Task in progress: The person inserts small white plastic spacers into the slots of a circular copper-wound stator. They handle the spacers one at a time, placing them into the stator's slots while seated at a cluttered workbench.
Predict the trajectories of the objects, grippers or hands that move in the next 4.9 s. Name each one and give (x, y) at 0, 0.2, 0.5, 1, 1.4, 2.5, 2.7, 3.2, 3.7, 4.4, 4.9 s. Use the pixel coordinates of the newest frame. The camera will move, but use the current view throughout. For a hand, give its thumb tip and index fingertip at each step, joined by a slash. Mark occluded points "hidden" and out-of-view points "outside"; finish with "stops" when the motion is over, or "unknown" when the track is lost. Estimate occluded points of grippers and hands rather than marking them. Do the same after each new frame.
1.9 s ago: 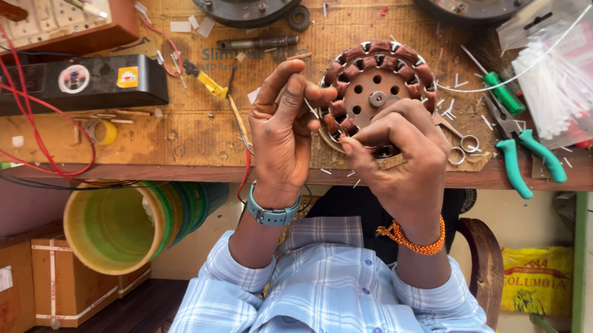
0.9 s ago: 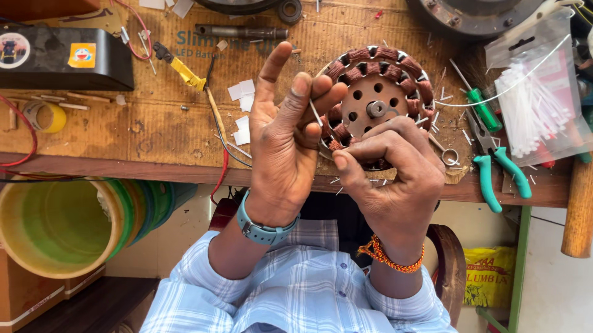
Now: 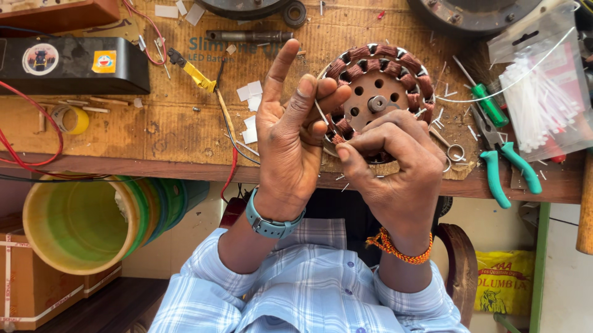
thin white plastic sleeve: (322, 113) (321, 113) (320, 115) (316, 120) (315, 120) (358, 140) (364, 132) (348, 134) (374, 132) (424, 129) (424, 129)
left hand: (302, 86)/(294, 45) (303, 86)/(299, 54) (300, 88)/(302, 72) (309, 127)/(320, 91) (315, 124)/(330, 105) (363, 146)/(372, 126) (362, 142)/(369, 112) (339, 132)/(340, 123) (374, 140)/(374, 127) (386, 113)/(381, 101) (279, 103)/(277, 93)
right hand: (341, 146)/(353, 145) (341, 145)/(352, 145) (331, 141)/(344, 139) (336, 129)/(347, 119) (347, 141)/(362, 124) (362, 135)/(371, 120) (361, 136)/(369, 121) (347, 141)/(352, 126) (373, 130)/(390, 116) (440, 145)/(437, 131) (418, 217)/(402, 216)

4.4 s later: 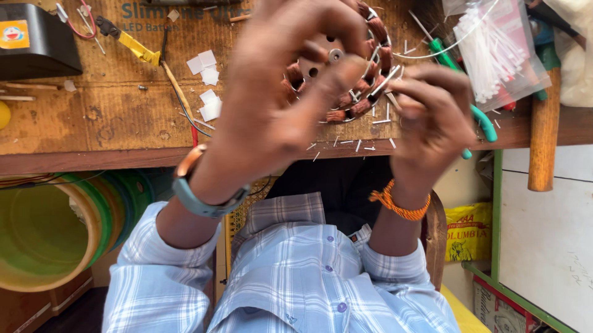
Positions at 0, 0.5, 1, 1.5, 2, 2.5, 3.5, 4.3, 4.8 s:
thin white plastic sleeve: hidden (250, 78) (198, 74) (253, 97) (270, 93) (275, 91) (292, 103) (302, 116) (309, 114)
left hand: (348, 68)/(341, 55) (238, 79)/(235, 68) (197, 75)/(177, 53) (263, 108)/(262, 92) (266, 98)/(277, 88) (271, 99)/(279, 85) (294, 111)/(295, 98) (298, 122)/(299, 110) (307, 121)/(308, 106)
right hand: (403, 102)/(400, 90) (389, 179)/(375, 181) (366, 130)/(347, 113) (328, 136)/(334, 125) (310, 122)/(313, 113) (310, 122)/(311, 114) (319, 119)/(325, 105) (324, 114)/(331, 103) (320, 116)/(328, 101)

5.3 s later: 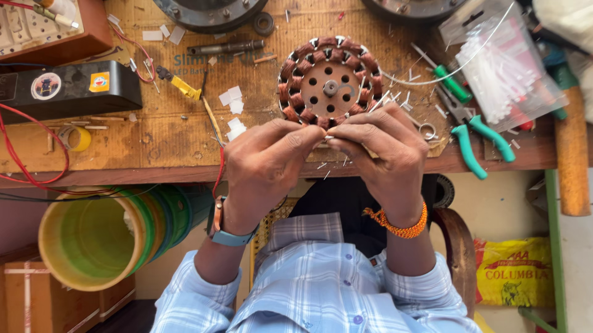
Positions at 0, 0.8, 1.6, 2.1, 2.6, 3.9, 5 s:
thin white plastic sleeve: (328, 138) hidden (350, 138) (355, 129) hidden hidden hidden
small white insulation paper piece: (234, 93) (234, 93) (234, 93) (234, 93) (234, 93) (333, 209) (345, 199)
left hand: (313, 140)/(318, 127) (338, 154)/(337, 138) (320, 125)/(314, 117) (170, 109)/(170, 108) (234, 92)/(244, 79) (319, 211)/(322, 200) (335, 198)/(337, 194)
right hand: (332, 139)/(338, 126) (345, 147)/(358, 134) (361, 127)/(371, 125) (383, 142)/(376, 134) (442, 201)/(426, 200) (325, 212)/(333, 199) (341, 207)/(347, 191)

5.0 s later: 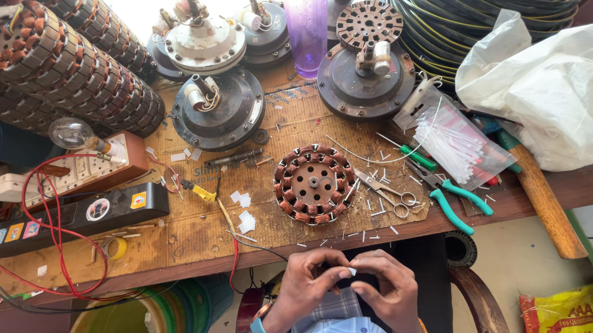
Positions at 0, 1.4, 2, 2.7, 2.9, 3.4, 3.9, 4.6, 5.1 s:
small white insulation paper piece: (351, 271) (354, 260) (354, 240) (353, 211) (343, 215) (348, 214) (344, 210) (340, 217) (336, 217)
left hand: (346, 271)/(348, 266) (349, 262)/(349, 256) (354, 278)/(357, 271) (341, 215)/(334, 205) (334, 216)/(327, 208) (341, 218)/(339, 206) (341, 227)/(338, 210) (333, 238)/(303, 194) (329, 224)/(321, 212)
right hand: (353, 279)/(356, 262) (358, 259)/(359, 255) (366, 279)/(367, 275) (365, 209)/(370, 206) (354, 214)/(360, 211) (362, 218)/(363, 208) (349, 223)/(355, 208) (350, 217)/(351, 206) (342, 215)/(353, 209)

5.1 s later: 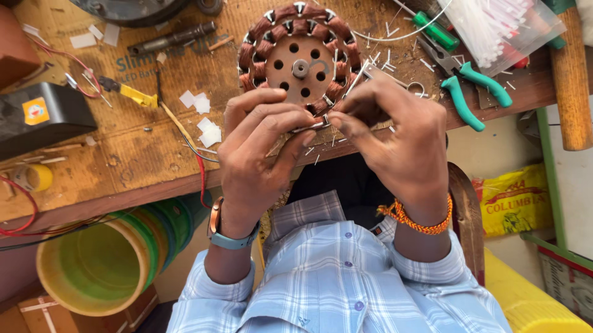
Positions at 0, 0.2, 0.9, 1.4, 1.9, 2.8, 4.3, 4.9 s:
copper-wound circular stator: (299, 67) (299, 67) (299, 67) (299, 67) (299, 67) (299, 67) (298, 69) (289, 78)
thin white plastic sleeve: (316, 125) (316, 124) (312, 124) (309, 123) (319, 122) (305, 133) stops
left hand: (316, 129)/(307, 114) (312, 127)/(309, 115) (308, 120)/(305, 110) (298, 127)/(297, 115) (309, 121)/(308, 114) (304, 143)/(270, 107) (245, 94)/(229, 56) (246, 82)/(241, 40)
right hand: (332, 117)/(346, 108) (354, 122)/(365, 120) (435, 153)/(423, 154) (396, 166)/(391, 157) (406, 152)/(394, 149) (422, 162)/(398, 153) (362, 75)/(361, 65) (336, 119)/(340, 108)

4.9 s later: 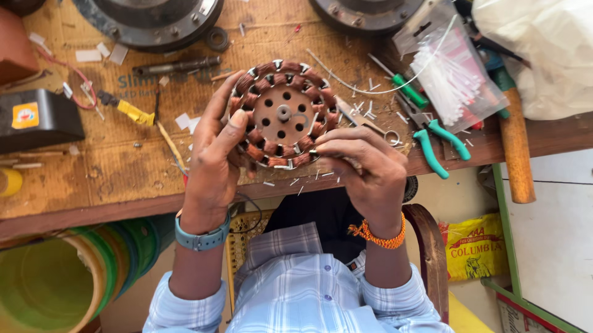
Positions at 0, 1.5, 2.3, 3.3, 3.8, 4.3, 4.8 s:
left hand: (241, 112)/(241, 76) (246, 114)/(244, 77) (227, 116)/(217, 81) (192, 183)/(219, 178) (218, 182)/(237, 179) (323, 186)/(319, 160) (307, 139)/(308, 124)
right hand: (321, 155)/(325, 145) (330, 145)/(336, 139) (364, 128)/(355, 92) (327, 132)/(327, 122) (331, 142)/(336, 101) (324, 130)/(329, 117) (327, 126)/(331, 124)

